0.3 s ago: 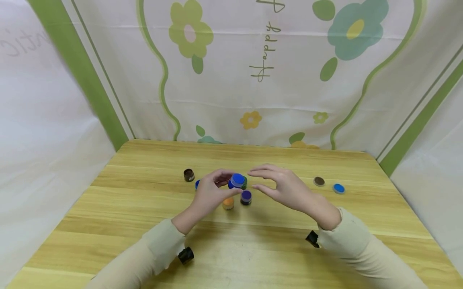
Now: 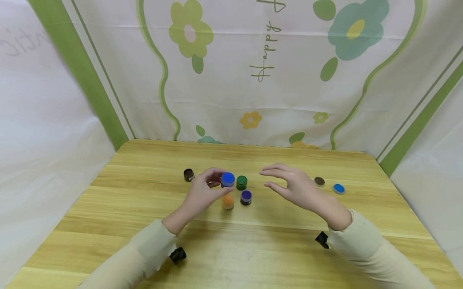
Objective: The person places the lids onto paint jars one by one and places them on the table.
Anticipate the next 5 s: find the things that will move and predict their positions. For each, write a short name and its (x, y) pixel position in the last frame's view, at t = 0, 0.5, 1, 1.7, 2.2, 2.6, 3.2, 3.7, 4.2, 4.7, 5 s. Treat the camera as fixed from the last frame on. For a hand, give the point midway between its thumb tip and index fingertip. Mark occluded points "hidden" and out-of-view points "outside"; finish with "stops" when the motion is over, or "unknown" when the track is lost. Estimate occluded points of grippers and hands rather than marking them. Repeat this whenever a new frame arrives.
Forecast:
dark blue paint jar: (227, 182) (216, 188) (210, 199) (209, 207) stops
dark blue jar lid: (228, 178) (216, 185) (209, 196) (208, 204) stops
left hand: (231, 182) (219, 190) (211, 201) (209, 210) (210, 210) (211, 204) (194, 180) (183, 170) (188, 170) (188, 177) (188, 175)
right hand: (263, 181) (285, 175) (301, 174) (313, 177) (316, 180) (316, 182) (317, 181) (316, 182) (315, 184) (310, 185) (307, 185)

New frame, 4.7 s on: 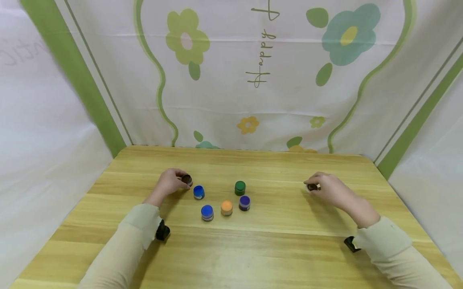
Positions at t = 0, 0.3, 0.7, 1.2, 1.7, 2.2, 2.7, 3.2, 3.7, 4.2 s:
brown paint jar: (187, 181) (185, 179) (181, 174) (191, 174) (207, 177) (222, 183) (234, 189) (238, 194) stops
brown jar lid: (312, 187) (308, 188) (301, 183) (289, 180) (278, 179) (263, 179) (251, 184) (244, 192) stops
left hand: (186, 183) (186, 181) (183, 177) (191, 174) (208, 179) (224, 185) (236, 193) (242, 197) (244, 197) (246, 197)
right hand: (309, 189) (305, 190) (298, 186) (287, 182) (275, 181) (260, 182) (248, 189) (241, 196) stops

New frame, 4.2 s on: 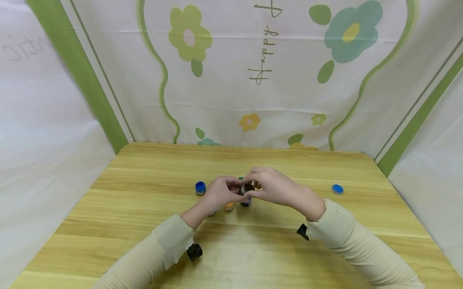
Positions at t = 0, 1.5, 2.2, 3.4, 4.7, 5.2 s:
right hand: (244, 192) (247, 199) (249, 200) (249, 199) (248, 194) (246, 191)

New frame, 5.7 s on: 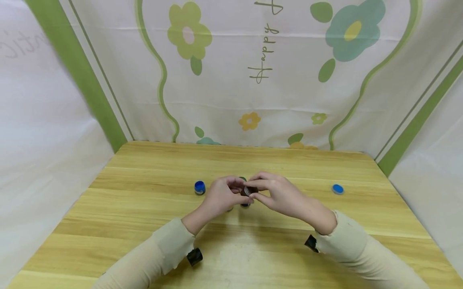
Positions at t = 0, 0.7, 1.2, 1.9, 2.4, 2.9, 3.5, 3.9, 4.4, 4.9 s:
brown paint jar: (244, 192) (251, 199) (250, 207) (246, 218) (245, 222) (248, 226) stops
brown jar lid: (251, 191) (254, 197) (252, 204) (247, 215) (246, 219) stops
light blue jar lid: (338, 189) (338, 189) (338, 189) (338, 189) (338, 189) (339, 188) (338, 188) (334, 187) (329, 185) (322, 186)
left hand: (251, 194) (255, 202) (253, 210) (248, 223) (247, 226) (248, 229) (249, 230) (250, 226) (239, 207) (208, 187)
right hand: (248, 194) (270, 184) (303, 179) (329, 184) (334, 189) (335, 190) (334, 189) (330, 189) (325, 188) (316, 189)

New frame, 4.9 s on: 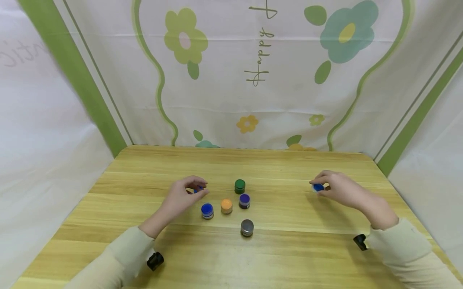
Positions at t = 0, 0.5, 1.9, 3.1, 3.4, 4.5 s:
light blue paint jar: (198, 190) (198, 190) (199, 187) (226, 186) (235, 188) (240, 193)
light blue jar lid: (318, 188) (313, 191) (304, 192) (274, 181) (261, 185) (245, 191)
left hand: (207, 190) (195, 185) (203, 191) (230, 189) (237, 192) (245, 196)
right hand: (315, 191) (310, 195) (300, 196) (270, 185) (257, 189) (242, 194)

